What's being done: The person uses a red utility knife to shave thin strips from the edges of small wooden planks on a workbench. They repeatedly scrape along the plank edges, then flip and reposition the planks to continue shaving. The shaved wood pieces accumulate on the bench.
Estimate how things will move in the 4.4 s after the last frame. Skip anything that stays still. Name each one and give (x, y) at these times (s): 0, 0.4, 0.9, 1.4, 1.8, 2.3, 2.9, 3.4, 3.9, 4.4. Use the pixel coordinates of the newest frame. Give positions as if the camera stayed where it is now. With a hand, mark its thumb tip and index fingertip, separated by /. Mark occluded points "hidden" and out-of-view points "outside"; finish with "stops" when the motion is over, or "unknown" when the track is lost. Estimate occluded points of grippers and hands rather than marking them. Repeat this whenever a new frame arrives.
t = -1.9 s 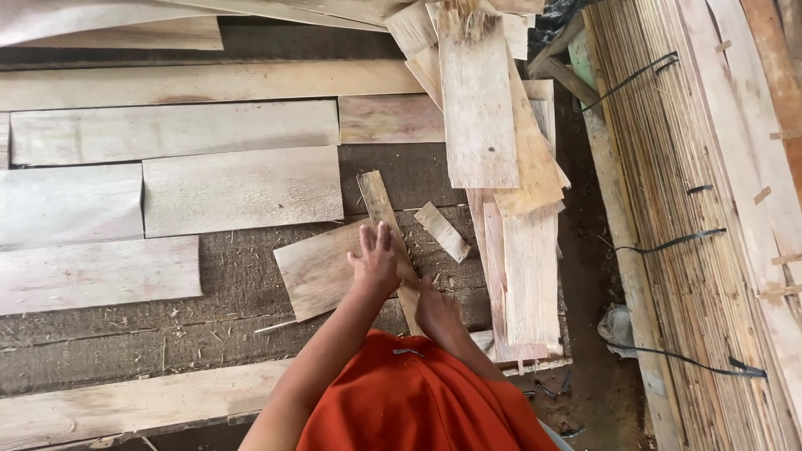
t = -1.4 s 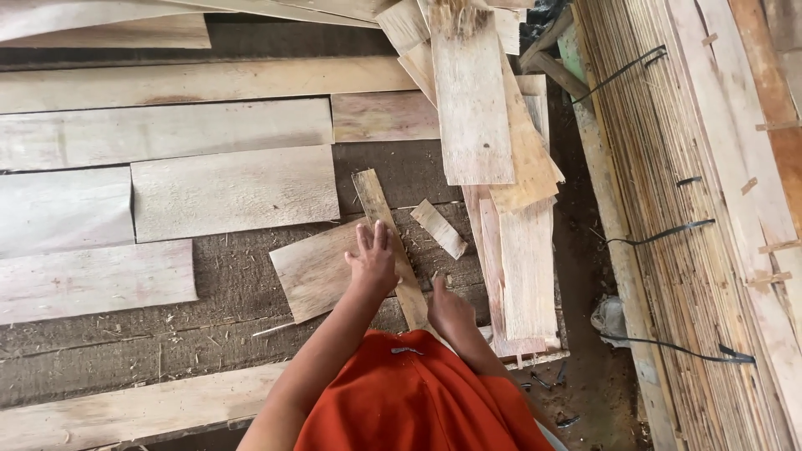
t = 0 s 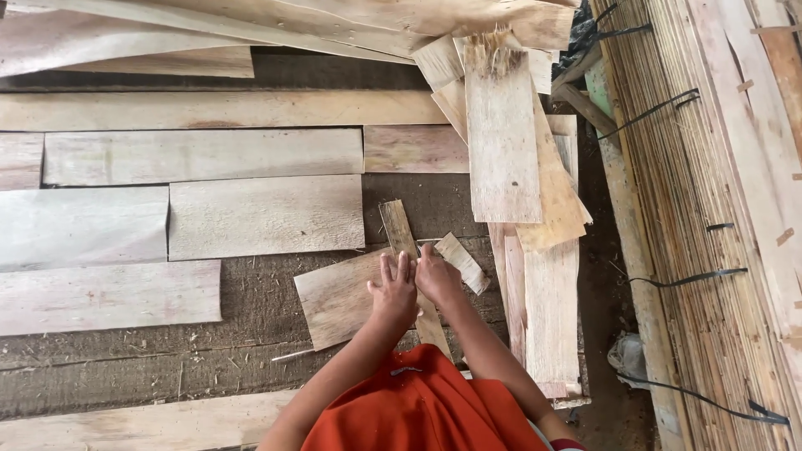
red utility knife: hidden hidden hidden hidden (455, 316) (429, 321) (435, 300) (441, 345) (462, 329) (455, 335)
short brownish veneer sheet: (347, 298) (349, 298) (345, 296) (358, 295) (358, 294) (359, 295) (357, 295) (354, 307) (373, 319) (370, 319)
narrow wooden straightedge stick: (415, 278) (414, 280) (414, 278) (452, 284) stops
left hand: (417, 315)/(411, 267) (414, 311)/(412, 269) (418, 315)/(413, 266) (405, 327)/(402, 278) (399, 322)/(408, 289) (403, 323)/(407, 299) (384, 304)/(380, 279) (397, 277)/(387, 265) (394, 276)/(396, 273) (391, 275)/(389, 274)
right hand: (415, 265)/(422, 259) (426, 291)/(431, 278) (443, 331)/(445, 321) (449, 321)/(473, 305) (442, 325)/(444, 317) (420, 330)/(425, 327) (418, 310)/(430, 304) (419, 342)/(427, 334) (445, 297)/(437, 288) (437, 299)/(430, 286)

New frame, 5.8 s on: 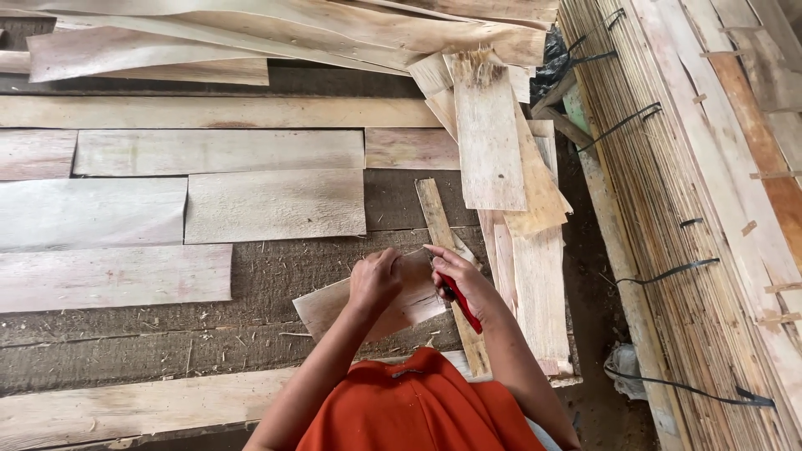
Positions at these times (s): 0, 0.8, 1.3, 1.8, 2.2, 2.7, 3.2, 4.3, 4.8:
red utility knife: (457, 296) (455, 262) (457, 257) (450, 267) (464, 255) (440, 311) (332, 327) (199, 350) (150, 368)
short brownish veneer sheet: (373, 297) (372, 301) (368, 302) (365, 307) (367, 308) (341, 258) (239, 289) (99, 338) (74, 341)
left hand: (399, 264)/(398, 263) (396, 262)/(396, 261) (389, 261)/(389, 260) (383, 262)/(382, 263) (369, 257)/(370, 258) (289, 277)/(289, 269) (187, 330)/(151, 340) (116, 392)/(112, 394) (47, 406)/(48, 400)
right hand: (434, 259)/(427, 249) (435, 258)/(443, 247) (441, 264)/(441, 259) (422, 279)/(430, 267) (448, 257)/(447, 252) (404, 283)/(414, 274) (301, 307)/(310, 301) (159, 333)/(181, 329) (148, 380)/(154, 370)

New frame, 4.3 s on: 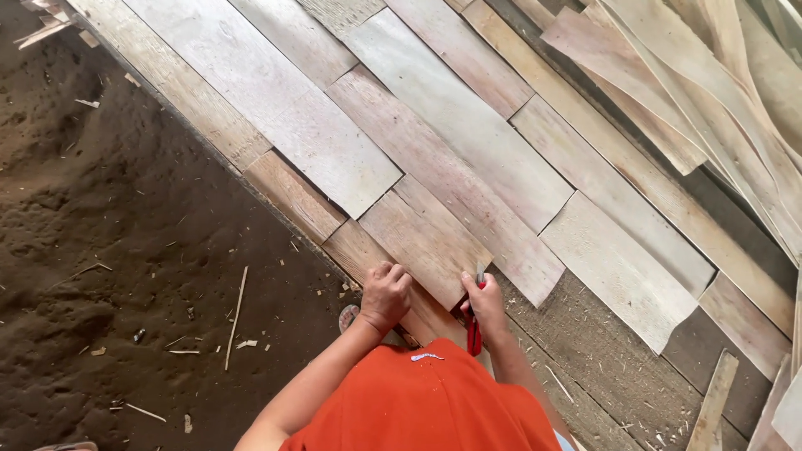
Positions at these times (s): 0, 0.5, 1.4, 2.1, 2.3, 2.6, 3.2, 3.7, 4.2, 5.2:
red utility knife: (476, 313) (441, 296) (436, 294) (438, 282) (439, 280) (435, 280) (440, 239) (438, 211) (457, 235) (442, 239)
short brownish veneer sheet: (424, 241) (419, 233) (417, 231) stops
left hand: (406, 288)/(405, 288) (373, 260)/(379, 259) (391, 252)/(392, 226) (387, 251)/(384, 226) (389, 249)/(383, 226) (389, 248)/(384, 226) (391, 248)/(382, 224) (396, 243)/(390, 215) (392, 251)/(407, 209) (391, 241)/(393, 215)
right hand: (463, 276)/(469, 283) (435, 303)/(441, 298) (427, 304)/(439, 294) (428, 294)/(441, 283) (436, 288)/(443, 280) (427, 289)/(439, 284) (429, 248)/(441, 235) (424, 222)/(436, 209) (423, 219)/(436, 210) (408, 231)/(414, 209)

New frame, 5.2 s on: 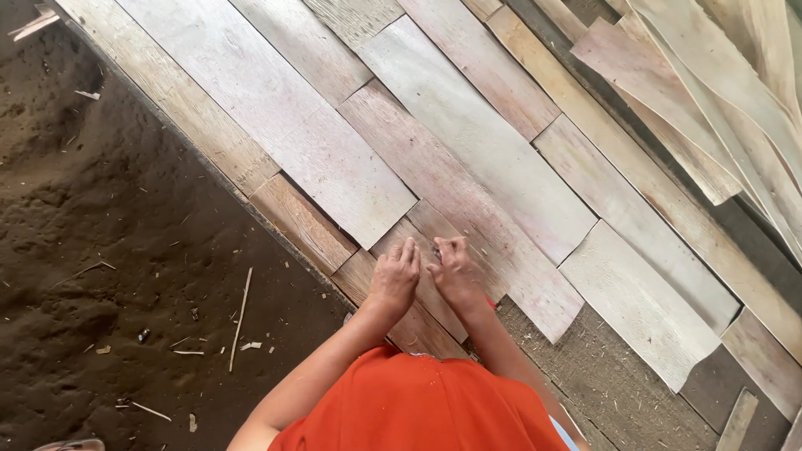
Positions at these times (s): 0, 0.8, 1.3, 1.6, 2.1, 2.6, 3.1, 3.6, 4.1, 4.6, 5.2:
red utility knife: (466, 279) (460, 279) (458, 281) (460, 283) (453, 286) (440, 280) hidden hidden hidden hidden (493, 317)
left hand: (412, 277)/(416, 251) (374, 259)/(376, 251) (386, 265)/(378, 239) (383, 268)/(379, 239) (380, 264)/(376, 238) (381, 267)/(380, 240) (385, 274)/(388, 234) (450, 286)/(446, 247) (449, 288)/(446, 247) (449, 289)/(445, 246) (462, 281)/(445, 236)
right hand: (431, 269)/(438, 244) (418, 274)/(432, 242) (416, 273)/(430, 246) (417, 274)/(429, 249) (407, 278)/(421, 254) (401, 273)/(406, 256) (453, 288)/(457, 274) (470, 315)/(477, 305) (503, 301)/(512, 289) (498, 300)/(507, 290) (475, 283)/(477, 282)

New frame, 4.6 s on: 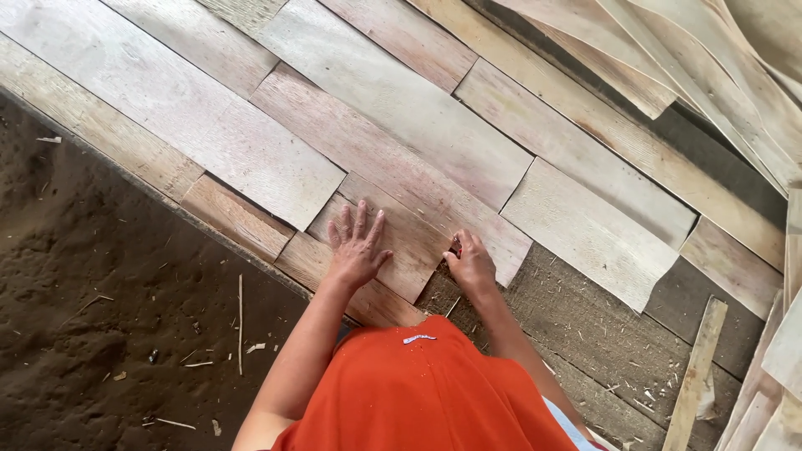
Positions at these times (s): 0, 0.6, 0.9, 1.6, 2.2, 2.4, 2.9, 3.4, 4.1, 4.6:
red utility knife: hidden (438, 275) (383, 194) hidden hidden hidden hidden hidden hidden hidden
left hand: (392, 256)/(382, 215) (401, 246)/(378, 205) (403, 245)/(374, 200) (399, 248)/(368, 196) (400, 248)/(368, 197) (400, 248)/(369, 198) (381, 225)/(377, 173) stops
right hand: (445, 258)/(452, 246) (413, 245)/(420, 244) (378, 202)/(384, 198) (361, 190)/(363, 180) (376, 194)/(383, 198) (385, 200)/(387, 200) (394, 204)/(391, 197) (390, 205)/(392, 202) (419, 227)/(414, 223) (410, 226)/(410, 224)

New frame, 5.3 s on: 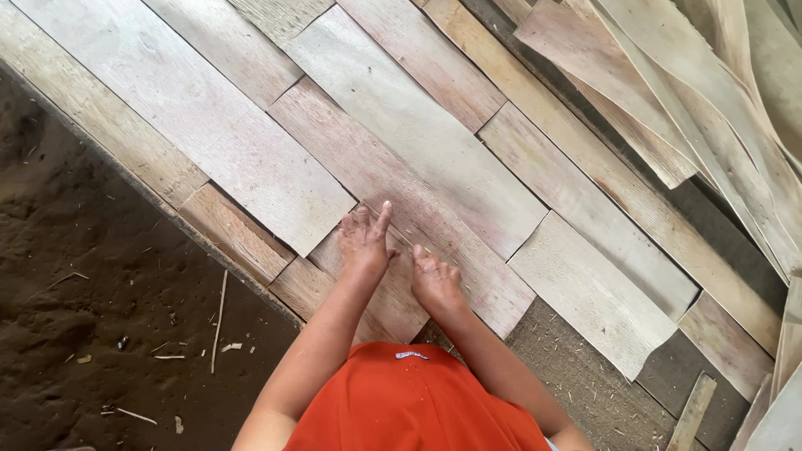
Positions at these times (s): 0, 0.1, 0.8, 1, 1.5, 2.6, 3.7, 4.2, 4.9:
red utility knife: hidden hidden hidden hidden hidden hidden hidden (431, 273) (446, 256)
right hand: (423, 266)/(419, 263) (425, 270)/(421, 267) (437, 275)/(430, 272) (426, 272)/(421, 265) (430, 274)/(425, 268) (453, 294)/(451, 293) (476, 311)/(471, 318) (427, 280)/(432, 272) (451, 267)/(447, 265)

